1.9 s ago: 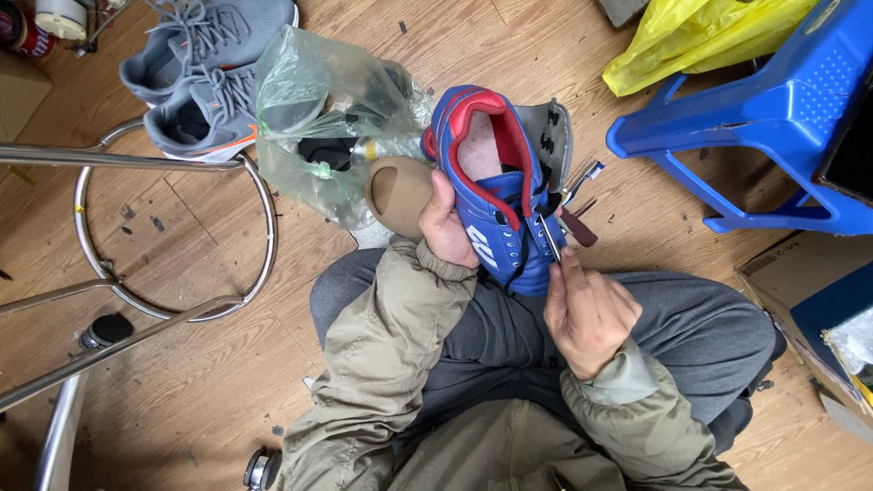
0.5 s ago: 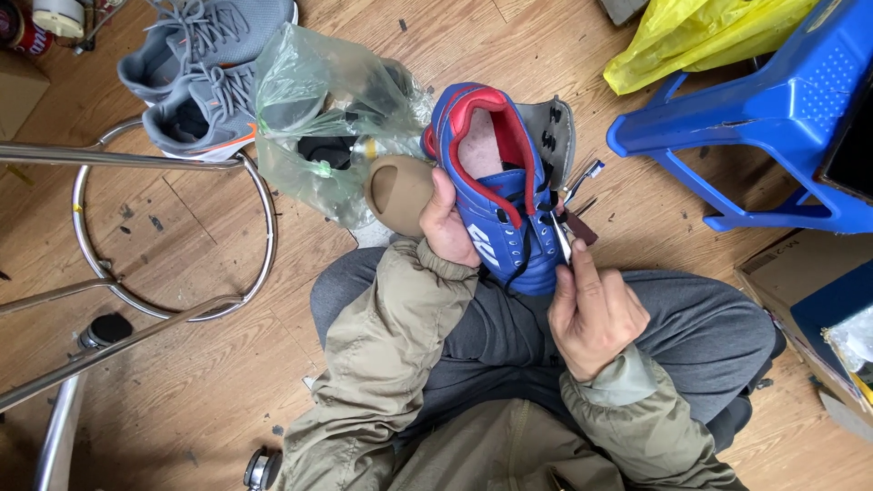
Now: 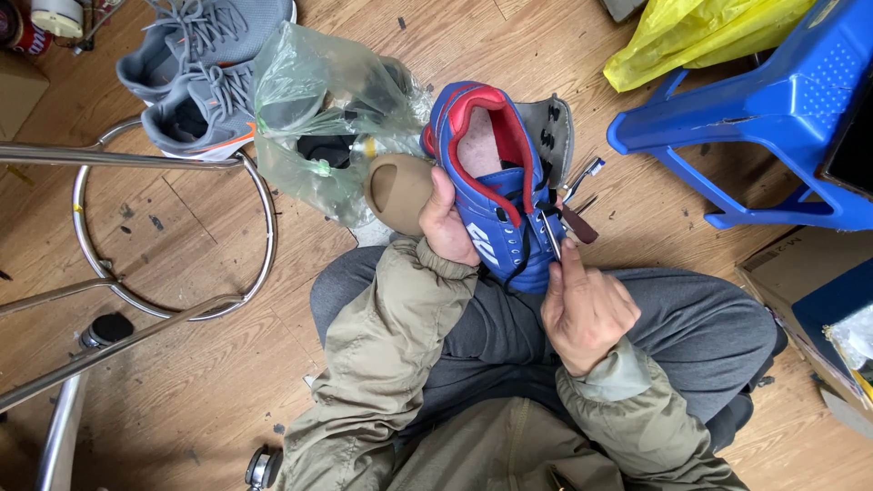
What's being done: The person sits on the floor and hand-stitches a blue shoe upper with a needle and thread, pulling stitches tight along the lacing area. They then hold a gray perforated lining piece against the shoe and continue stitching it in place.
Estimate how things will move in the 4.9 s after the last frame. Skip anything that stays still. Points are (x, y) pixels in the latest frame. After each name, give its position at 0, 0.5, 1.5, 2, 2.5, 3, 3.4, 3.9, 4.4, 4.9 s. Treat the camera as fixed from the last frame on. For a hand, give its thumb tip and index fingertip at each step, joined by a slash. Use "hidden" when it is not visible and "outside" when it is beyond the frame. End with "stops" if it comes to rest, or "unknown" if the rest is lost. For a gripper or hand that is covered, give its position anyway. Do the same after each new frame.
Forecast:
right hand: (556, 266)/(561, 236) (575, 258)/(552, 260) (561, 264)/(568, 257) (576, 259)/(555, 264) (552, 263)/(567, 255) (567, 253)/(554, 258) (550, 260)/(565, 256) (570, 259)/(551, 264) (560, 263)/(560, 257) (552, 264)/(568, 257)

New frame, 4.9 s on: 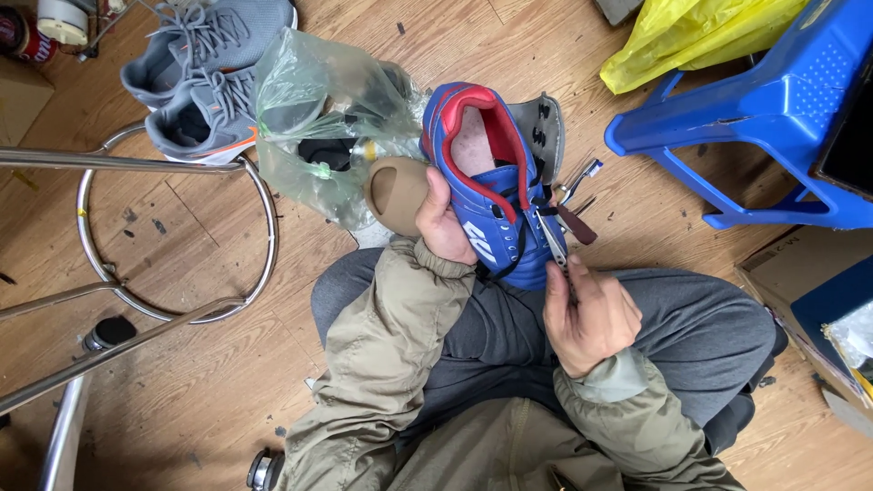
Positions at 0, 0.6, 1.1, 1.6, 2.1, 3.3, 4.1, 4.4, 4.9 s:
right hand: (551, 266)/(567, 258) (556, 264)/(570, 261) (573, 253)/(551, 260) (564, 260)/(556, 260) (552, 266)/(565, 260) (557, 265)/(570, 261) (554, 264)/(562, 257) (571, 261)/(565, 256) (568, 259)/(551, 264)

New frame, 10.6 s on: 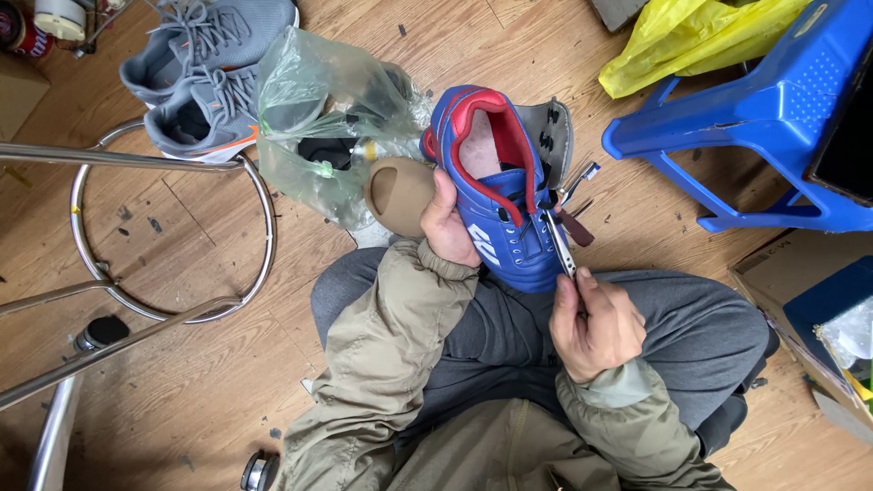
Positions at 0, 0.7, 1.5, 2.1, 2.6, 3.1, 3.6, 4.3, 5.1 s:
blue shoe with red collar: (496, 191) (498, 193) (470, 197) (504, 173) (517, 166) (522, 182) (514, 185) (532, 171) (549, 139)
metal tweezers: (561, 245) (577, 257) (621, 246) (613, 203) (573, 187) (598, 192) (584, 194) (571, 198) (563, 193)
gray perforated insole: (551, 135) (552, 139) (518, 152) (556, 125) (573, 127) (576, 146) (570, 148) (588, 134) (601, 116)
left hand: (429, 168)/(477, 159) (431, 163)/(479, 151) (401, 140)/(505, 153) (446, 125)/(498, 111) (479, 127)/(510, 111) (475, 141)/(517, 129) (468, 137)/(517, 131) (501, 143)/(527, 125) (576, 192)/(490, 108)
right hand: (561, 276)/(577, 270) (594, 283)/(575, 287) (646, 261)/(634, 267) (640, 219)/(635, 214) (601, 194)/(601, 190) (626, 198)/(627, 196) (612, 201)/(613, 194) (567, 202)/(583, 183) (579, 174)/(583, 179)

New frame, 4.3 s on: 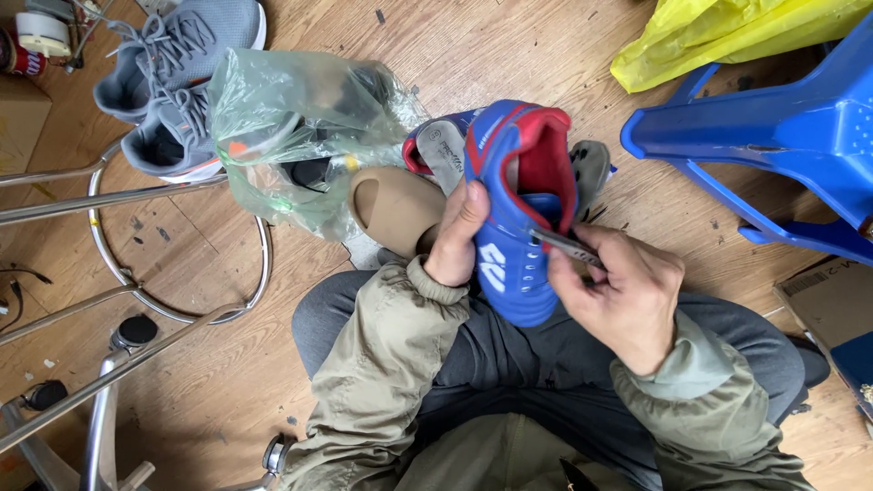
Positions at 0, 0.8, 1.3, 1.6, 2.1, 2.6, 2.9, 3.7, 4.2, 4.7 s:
blue shoe with red collar: (518, 214) (537, 181) (545, 177) (534, 186) (519, 182) (528, 210) (540, 200) (533, 210) stops
metal tweezers: (566, 247) (554, 245) (569, 224) (584, 204) (577, 212) (572, 241) (570, 258) (570, 261) (572, 232) (591, 227)
gray perforated insole: (589, 169) (604, 153) (608, 170) (619, 166) (584, 150) (550, 149) (545, 159) (529, 171) (530, 158) (520, 161)
left hand: (477, 189)/(517, 150) (570, 244)/(463, 143) (530, 244)/(482, 146) (518, 240)/(474, 141) (532, 242)/(451, 158) (533, 243)/(519, 187) (526, 228)/(526, 199) (541, 242)/(538, 200) (536, 232)/(529, 221) (529, 221)/(525, 216)
right hand: (560, 251)/(581, 230) (574, 223)/(580, 228) (580, 223)/(584, 222) (590, 212)/(598, 208) (549, 219)/(580, 222) (589, 211)/(594, 207) (591, 222)/(597, 210) (576, 224)/(591, 222) (578, 219)/(585, 212) (569, 229)/(572, 207)

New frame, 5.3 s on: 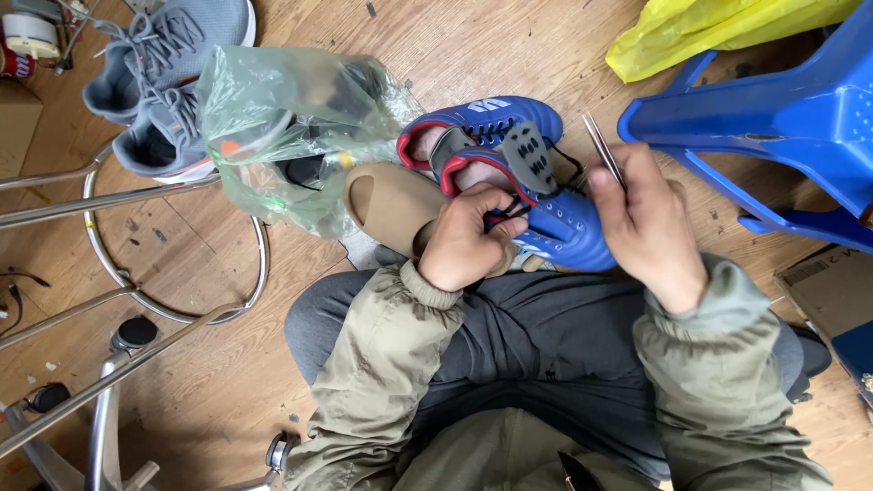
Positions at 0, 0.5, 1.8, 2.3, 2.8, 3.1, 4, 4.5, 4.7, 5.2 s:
blue shoe with red collar: (535, 211) (531, 201) (531, 196) (536, 199) (539, 379) (553, 378) (556, 313) (551, 309) (554, 306) (551, 302)
metal tweezers: (603, 150) (542, 221) (540, 215) (538, 212) (561, 350) (563, 359) (555, 326) (558, 318) (555, 318) (550, 303)
gray perforated insole: (529, 157) (511, 145) (510, 149) (514, 151) (518, 308) (534, 310) (530, 257) (535, 252) (532, 254) (522, 238)
left hand: (524, 223)/(521, 215) (513, 209)/(514, 205) (513, 215)/(516, 208) (519, 222)/(520, 214) (520, 391)/(530, 374) (552, 388)/(543, 356) (538, 329)/(534, 310) (539, 323)/(545, 310) (540, 322)/(545, 300) (549, 317)/(559, 254)
right hand: (595, 174)/(591, 167) (567, 227)/(561, 259) (569, 218)/(556, 244) (564, 217)/(556, 248) (588, 375)/(586, 378) (588, 382)/(590, 390) (582, 338)/(566, 358) (577, 329)/(570, 343) (578, 326)/(571, 341) (573, 310)/(571, 326)

